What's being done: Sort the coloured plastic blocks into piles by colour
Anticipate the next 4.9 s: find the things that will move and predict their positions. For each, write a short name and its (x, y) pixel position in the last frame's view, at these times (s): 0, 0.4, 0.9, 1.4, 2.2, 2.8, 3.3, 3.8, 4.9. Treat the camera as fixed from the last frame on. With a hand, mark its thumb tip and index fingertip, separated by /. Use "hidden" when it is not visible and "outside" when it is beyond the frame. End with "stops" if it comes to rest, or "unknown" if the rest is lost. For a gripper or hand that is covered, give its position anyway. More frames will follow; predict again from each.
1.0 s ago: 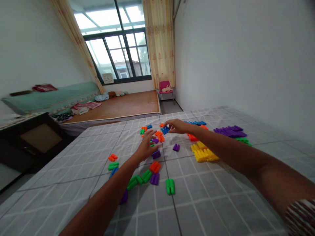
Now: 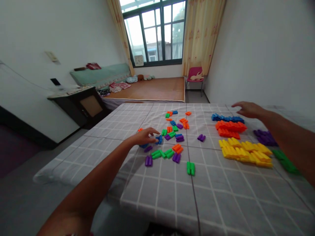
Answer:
blue block: (159, 140) (174, 128) (190, 118) (222, 115) hidden hidden hidden hidden hidden
blue block: (144, 146) (144, 146) (144, 146) (144, 146) (148, 142) (175, 126) (222, 107) (232, 116) hidden
purple block: (149, 161) (149, 161) (149, 161) (149, 161) (149, 161) (149, 161) (149, 161) (149, 161) (161, 135)
left hand: (157, 142)/(159, 135) (174, 129)/(175, 135) (182, 124)/(181, 129) (164, 125)/(164, 124) (145, 147)/(150, 137) (175, 125)/(173, 126) (181, 122)/(180, 121) (155, 137)/(157, 134) (163, 127)/(165, 127)

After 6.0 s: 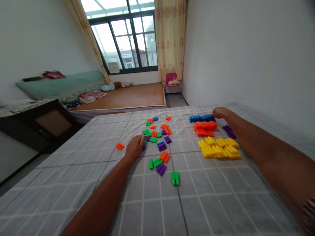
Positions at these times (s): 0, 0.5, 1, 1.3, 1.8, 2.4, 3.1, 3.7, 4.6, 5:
blue block: (160, 144) (160, 145) (157, 142) (151, 137) (178, 114) (200, 115) hidden hidden hidden hidden
blue block: (156, 119) (156, 119) (156, 119) (156, 119) (156, 119) (156, 119) (154, 120) (181, 115) (194, 116) hidden
left hand: (144, 138)/(146, 138) (151, 149)/(155, 143) (156, 145)/(156, 142) (153, 142)/(150, 140) (149, 140)/(150, 137) (147, 138)/(148, 138) (144, 144)/(148, 142) (145, 145)/(149, 143) (145, 144)/(149, 143) (140, 140)/(144, 138)

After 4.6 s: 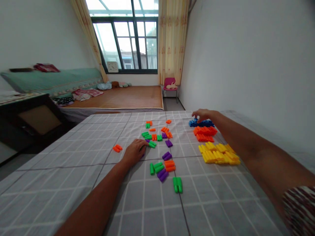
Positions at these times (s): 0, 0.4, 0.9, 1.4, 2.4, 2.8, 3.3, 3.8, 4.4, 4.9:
green block: (153, 144) (153, 144) (151, 144) (161, 141) (267, 155) (263, 159) hidden hidden hidden hidden
left hand: (145, 148)/(150, 146) (141, 143)/(145, 140) (141, 146)/(145, 141) (147, 146)/(148, 143) (143, 144)/(142, 141) (144, 145)/(143, 141) (143, 146)/(143, 142) (143, 146)/(143, 141) (138, 148)/(142, 145) (136, 151)/(142, 147)
right hand: (198, 123)/(191, 117) (192, 121)/(188, 116) (152, 148)/(153, 143) (165, 146)/(162, 140) (275, 161)/(263, 152) (270, 152)/(263, 146) (251, 143)/(252, 143) (257, 147)/(258, 149) (186, 153)/(184, 152) (143, 141)/(142, 137)

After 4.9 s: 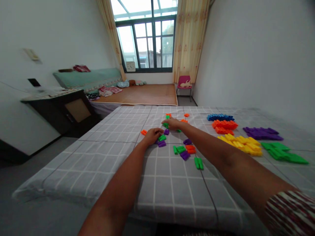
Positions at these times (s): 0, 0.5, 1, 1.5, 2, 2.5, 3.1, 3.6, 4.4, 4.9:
green block: (166, 125) (177, 123) (214, 132) (297, 147) (283, 144) hidden hidden hidden hidden hidden
green block: (181, 128) (181, 128) (181, 128) (181, 128) (181, 128) (183, 127) (226, 127) (289, 142) (291, 148) hidden
orange block: (176, 127) (177, 130) (182, 137) stops
left hand: (159, 134)/(164, 133) (160, 134)/(164, 133) (164, 132)/(164, 132) (168, 128)/(166, 128) (170, 131)/(170, 130) (186, 130)/(186, 128) (217, 131)/(212, 129) (187, 129)/(183, 129) (163, 130)/(161, 129) (169, 123)/(169, 119)
right hand: (165, 127)/(163, 125) (176, 125)/(176, 124) (218, 132)/(212, 129) (300, 145)/(304, 147) (283, 143)/(284, 145) (207, 142)/(205, 141) (228, 133)/(225, 122) (296, 149)/(280, 140) (299, 160)/(299, 157) (218, 150)/(216, 151)

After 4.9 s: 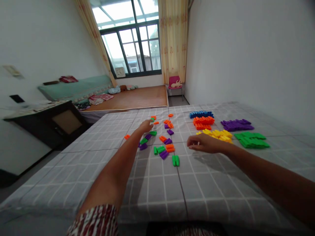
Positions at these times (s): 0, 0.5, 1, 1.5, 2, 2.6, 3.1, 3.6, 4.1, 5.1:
green block: (152, 120) (152, 119) (173, 134) (161, 132) (164, 139) (165, 135) stops
orange block: (154, 117) (154, 117) (180, 134) (182, 142) (181, 146) (185, 138) (211, 124) (208, 123) hidden hidden
orange block: (170, 125) (170, 125) (170, 125) (170, 125) (170, 125) (170, 125) (170, 125) (170, 125) (170, 125) (184, 122)
left hand: (152, 126)/(153, 122) (154, 120)/(153, 118) (174, 135)/(174, 133) (163, 133)/(162, 129) (164, 135)/(165, 133) (164, 136)/(165, 136) stops
right hand: (191, 148)/(191, 148) (178, 150)/(176, 151) (180, 138)/(178, 132) (182, 140)/(180, 138) (181, 155)/(177, 143) (184, 144)/(183, 136) (210, 127)/(210, 123) (209, 124)/(209, 124) (169, 127)/(167, 123) (185, 125)/(181, 122)

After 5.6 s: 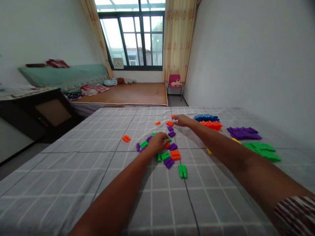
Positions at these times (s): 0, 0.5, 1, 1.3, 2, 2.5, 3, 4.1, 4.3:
orange block: (170, 123) (190, 118) (195, 124) (196, 132) hidden hidden hidden hidden hidden
orange block: (173, 117) (173, 117) (173, 117) (173, 117) (173, 117) (180, 115) (197, 129) hidden hidden
small orange block: (157, 123) (157, 123) (157, 123) (157, 123) (157, 123) (157, 123) (157, 123) (151, 127) (160, 127)
left hand: (168, 140)/(169, 140) (168, 140)/(169, 140) (167, 140)/(169, 140) (167, 140)/(169, 140) (168, 140)/(169, 140) (168, 141)/(170, 140) (167, 140)/(169, 140) (151, 133)/(152, 130) (161, 130)/(162, 126)
right hand: (174, 123)/(172, 120) (191, 121)/(187, 118) (197, 126)/(192, 121) (197, 136)/(193, 131) (173, 118)/(171, 115) (180, 119)/(176, 114) (201, 135)/(196, 129) (173, 128)/(171, 126) (170, 135)/(166, 135)

